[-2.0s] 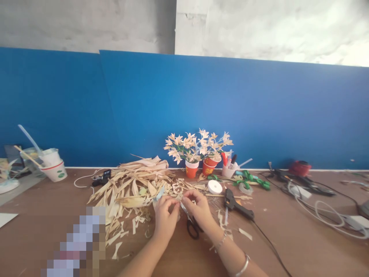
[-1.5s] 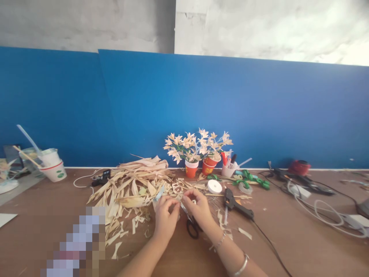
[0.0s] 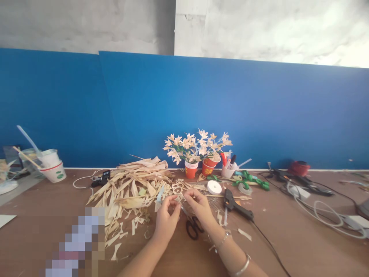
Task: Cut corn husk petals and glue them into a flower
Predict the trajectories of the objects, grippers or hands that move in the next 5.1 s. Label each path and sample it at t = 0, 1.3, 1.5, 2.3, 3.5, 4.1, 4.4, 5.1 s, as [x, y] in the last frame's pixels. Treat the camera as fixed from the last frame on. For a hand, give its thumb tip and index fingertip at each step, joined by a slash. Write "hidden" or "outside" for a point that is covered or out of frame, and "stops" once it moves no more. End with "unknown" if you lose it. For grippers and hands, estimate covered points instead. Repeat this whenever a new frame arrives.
black hot glue gun: [231, 202] [231, 202] [231, 202] [231, 202] [198, 206] [190, 211] stops
left hand: [178, 204]/[178, 198] [178, 206]/[182, 204] [179, 205]/[182, 202] [178, 206]/[179, 209] [174, 200]/[174, 204] stops
right hand: [185, 195]/[185, 200] [185, 196]/[186, 203] [184, 196]/[186, 203] [198, 187]/[196, 185] [193, 206]/[196, 210] [189, 213]/[187, 213] stops

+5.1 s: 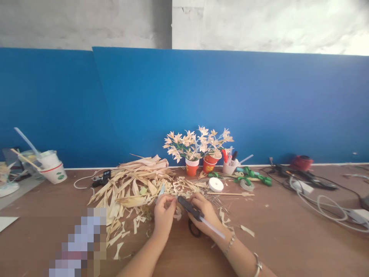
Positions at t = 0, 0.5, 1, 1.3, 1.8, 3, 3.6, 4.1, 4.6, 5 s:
black hot glue gun: [191, 209] [191, 209] [192, 209] [196, 212] [237, 199] [235, 202] stops
small corn husk petal: hidden hidden hidden hidden [177, 214] [178, 212] [182, 203] [182, 203] [182, 202] hidden
right hand: [191, 211]/[189, 211] [191, 211]/[190, 212] [193, 212]/[190, 210] [193, 212]/[192, 210] [243, 208]/[238, 199] [183, 206]/[180, 208] [185, 198]/[183, 199] [185, 199]/[183, 200] [185, 199]/[183, 200] [187, 196]/[185, 188]

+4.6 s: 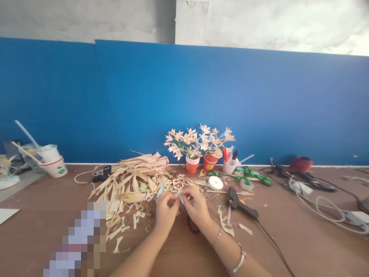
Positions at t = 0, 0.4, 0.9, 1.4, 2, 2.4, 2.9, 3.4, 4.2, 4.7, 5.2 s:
right hand: [184, 196]/[182, 197] [187, 193]/[185, 186] [186, 192]/[185, 195] [185, 192]/[185, 196] [184, 193]/[184, 196] [183, 194]/[184, 194] [184, 194]/[184, 194] [184, 194]/[184, 194] [184, 194]/[184, 193] [189, 188]/[184, 186] [184, 194]/[185, 198]

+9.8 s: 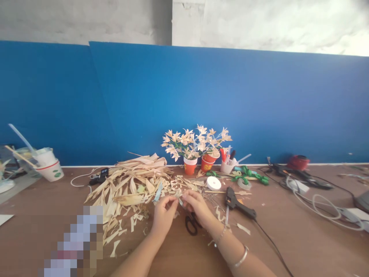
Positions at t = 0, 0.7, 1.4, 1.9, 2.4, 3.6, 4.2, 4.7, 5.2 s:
black hot glue gun: [232, 200] [232, 200] [232, 200] [232, 200] [232, 200] [228, 188] [187, 208] stops
small corn husk flower in progress: [180, 199] [182, 199] [184, 201] [184, 200] [179, 199] [175, 195] stops
right hand: [182, 194]/[184, 201] [184, 196]/[183, 198] [185, 197]/[183, 200] [184, 197]/[183, 200] [202, 197]/[200, 200] [222, 189]/[220, 185] [190, 213]/[189, 212] [188, 210]/[190, 212] [188, 209]/[189, 211]

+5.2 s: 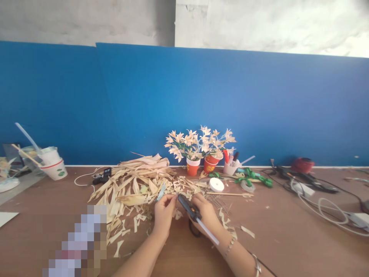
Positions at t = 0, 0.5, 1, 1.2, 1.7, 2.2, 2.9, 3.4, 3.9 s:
black hot glue gun: [190, 208] [190, 208] [190, 208] [190, 211] [204, 203] [239, 201] stops
small corn husk petal: [178, 215] [178, 215] [178, 215] [178, 215] [178, 215] [178, 215] [175, 213] [180, 198] [180, 197]
left hand: [177, 195]/[178, 200] [176, 195]/[177, 200] [176, 195]/[177, 199] [176, 198]/[178, 200] [174, 195]/[175, 198] [174, 194]/[174, 196] [171, 193]/[172, 195] [175, 198]/[176, 200] [176, 200]/[177, 201]
right hand: [191, 211]/[193, 212] [194, 213]/[193, 212] [194, 213]/[193, 212] [194, 217]/[193, 213] [210, 205]/[209, 200] [249, 207]/[244, 200] [180, 212]/[177, 214] [184, 195]/[183, 195] [185, 197]/[182, 198]

